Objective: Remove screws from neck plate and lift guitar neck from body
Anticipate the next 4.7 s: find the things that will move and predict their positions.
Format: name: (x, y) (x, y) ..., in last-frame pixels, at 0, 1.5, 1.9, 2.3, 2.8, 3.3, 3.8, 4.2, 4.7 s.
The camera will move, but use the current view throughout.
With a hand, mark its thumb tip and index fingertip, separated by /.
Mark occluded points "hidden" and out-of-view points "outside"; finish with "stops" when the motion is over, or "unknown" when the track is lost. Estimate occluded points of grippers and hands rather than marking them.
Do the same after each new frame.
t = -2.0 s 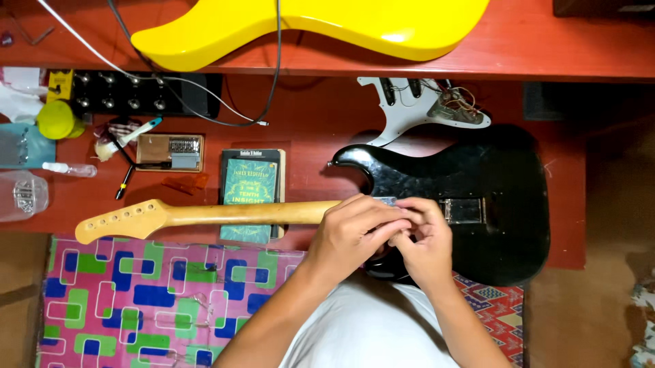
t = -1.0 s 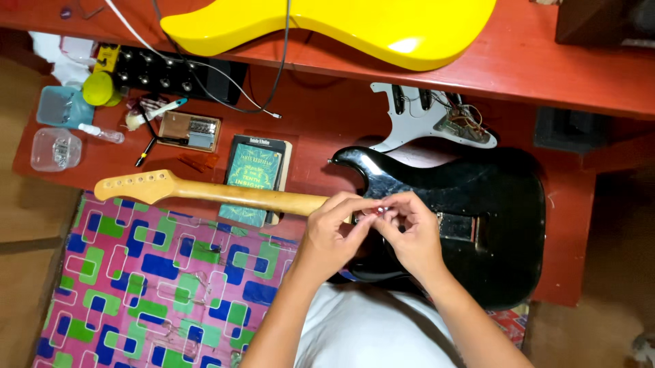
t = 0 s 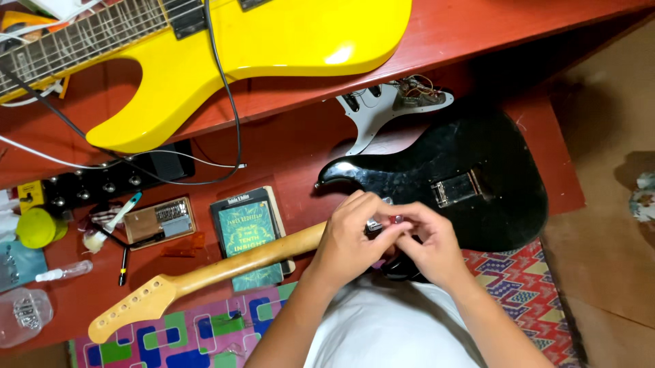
red-handled screwdriver: (396, 221) (353, 208) (357, 223) (432, 225) (424, 232) (421, 227) (411, 223) (402, 221) (404, 206)
green paperback book: (251, 238) (314, 224) (331, 222) (332, 225) (329, 232) stops
black electric guitar with maple neck: (430, 194) (432, 192) (430, 194) (442, 200) stops
left hand: (404, 225)/(401, 211) (329, 259)/(287, 248) (346, 259)/(304, 250) (356, 251)/(342, 240) (377, 234)/(377, 228) (375, 233)/(377, 228) (427, 223)/(436, 215) (412, 227)/(412, 216) (413, 220)/(408, 211)
right hand: (393, 235)/(385, 207) (332, 231)/(328, 216) (323, 245)/(320, 222) (446, 200)/(426, 228) (423, 208)/(415, 241) (420, 204)/(408, 234) (398, 229)/(384, 209) (400, 225)/(396, 208) (399, 221)/(390, 203)

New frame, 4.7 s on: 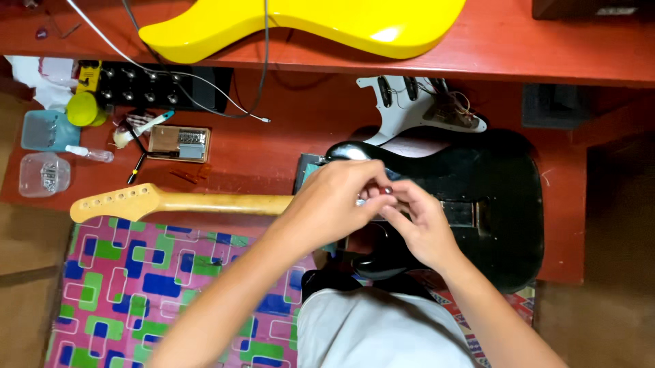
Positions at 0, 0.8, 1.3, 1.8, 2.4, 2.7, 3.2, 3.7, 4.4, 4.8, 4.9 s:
red-handled screwdriver: (385, 191) (394, 193) (392, 187) (373, 205) (366, 212) (368, 216) (369, 206) (365, 218) (376, 208) (374, 209) (368, 215)
left hand: (383, 200)/(381, 190) (380, 201)/(392, 190) (382, 199)/(399, 190) (368, 214)/(380, 201) (387, 92)/(367, 124) (371, 116)/(382, 130) (370, 215)/(376, 200) (372, 226)/(357, 215) (372, 218)/(374, 208) (363, 218)/(369, 205) (369, 224)/(358, 209)
right hand: (379, 208)/(377, 188) (385, 207)/(401, 194) (384, 200)/(413, 183) (373, 215)/(382, 201) (369, 219)/(362, 204) (367, 221)/(363, 212) (367, 214)/(366, 199) (361, 229)/(357, 212) (370, 217)/(375, 195) (368, 221)/(374, 201) (356, 226)/(359, 205)

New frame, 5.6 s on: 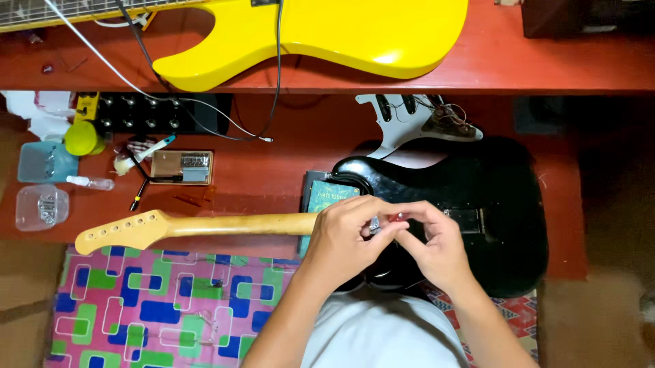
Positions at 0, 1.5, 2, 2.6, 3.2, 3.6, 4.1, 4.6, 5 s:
red-handled screwdriver: (395, 218) (407, 214) (411, 221) (420, 217) (450, 208) (412, 222) (239, 267) (65, 267) (19, 259)
small silver screw: hidden hidden hidden hidden (379, 217) (360, 227) (204, 255) (43, 247) (37, 206)
left hand: (399, 227)/(404, 209) (392, 219)/(388, 204) (375, 237)/(383, 230) (380, 234)/(383, 227) (380, 218)/(382, 215) (355, 232)/(362, 226) (201, 261)/(208, 254) (38, 253)/(46, 249) (36, 210)/(40, 205)
right hand: (389, 230)/(390, 212) (399, 221)/(412, 193) (409, 221)/(421, 197) (427, 214)/(443, 191) (477, 198)/(459, 196) (402, 219)/(399, 220) (219, 271)/(216, 273) (44, 268)/(60, 264) outside/(18, 258)

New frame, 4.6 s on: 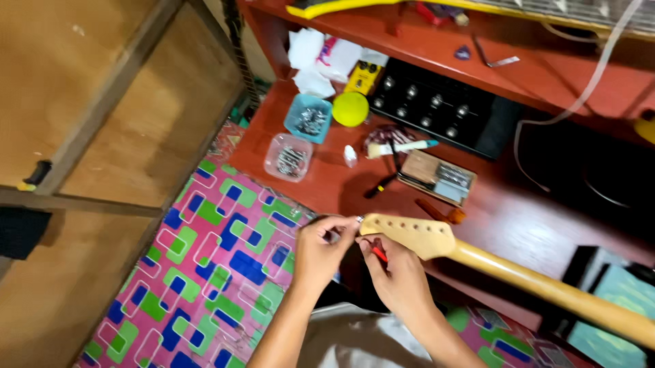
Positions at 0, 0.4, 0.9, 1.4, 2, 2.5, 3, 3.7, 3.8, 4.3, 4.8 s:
red-handled screwdriver: (378, 251) (316, 216) (358, 240) outside outside outside outside outside outside outside outside
small silver screw: (359, 220) (290, 156) hidden hidden hidden hidden hidden hidden hidden hidden hidden
left hand: (355, 225)/(358, 223) (289, 159)/(292, 156) (300, 177)/(324, 179) outside outside outside outside outside outside outside outside
right hand: (365, 245)/(362, 242) (303, 209)/(306, 211) (355, 218)/(339, 222) outside outside outside outside outside outside outside outside

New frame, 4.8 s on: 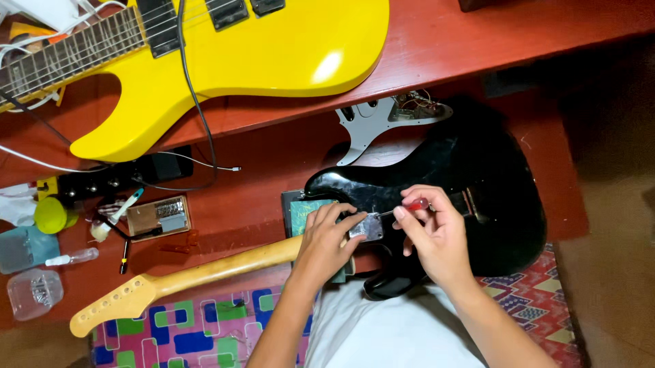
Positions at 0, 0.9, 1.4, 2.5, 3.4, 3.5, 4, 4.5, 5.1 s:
red-handled screwdriver: (407, 208) (386, 206) (390, 211) (393, 213) (393, 206) (390, 209) (400, 204) (396, 202) (404, 191)
left hand: (362, 241)/(365, 219) (400, 215)/(392, 201) (396, 229)/(396, 209) (403, 232)/(398, 207) (392, 221)/(396, 207) (399, 219)/(387, 204) (415, 210)/(409, 193) (404, 209)/(406, 198) (375, 215)/(381, 198)
right hand: (400, 211)/(403, 203) (389, 210)/(399, 197) (397, 212)/(394, 193) (387, 215)/(388, 206) (396, 216)/(402, 190) (381, 223)/(385, 201) (389, 213)/(387, 202) (390, 211)/(384, 180) (402, 200)/(392, 187)

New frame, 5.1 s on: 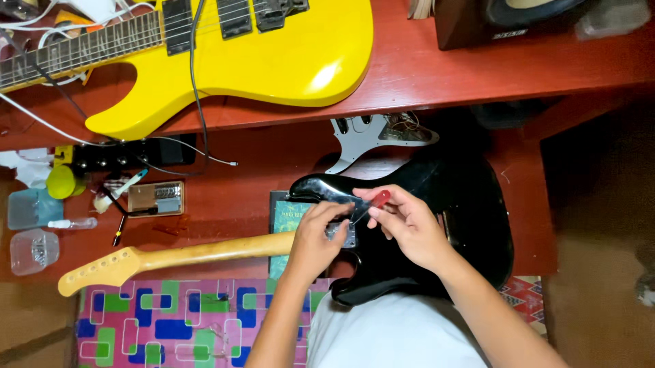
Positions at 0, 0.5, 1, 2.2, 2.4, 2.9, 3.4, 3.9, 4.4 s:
red-handled screwdriver: (374, 203) (376, 203) (369, 206) (359, 208) (360, 209) (358, 215) (369, 225) (374, 216) (375, 212)
left hand: (347, 223)/(354, 208) (353, 231)/(357, 225) (356, 232)/(357, 224) (365, 218)/(361, 206) (369, 211)/(354, 206) (369, 216)/(358, 207) (377, 238)/(381, 211) (343, 221)/(353, 194) (353, 230)/(355, 225)
right hand: (370, 212)/(363, 199) (382, 205)/(384, 170) (368, 208)/(367, 192) (359, 220)/(362, 197) (354, 232)/(359, 198) (352, 228)/(359, 211) (361, 226)/(366, 217) (373, 221)/(393, 194) (371, 211)/(380, 186)

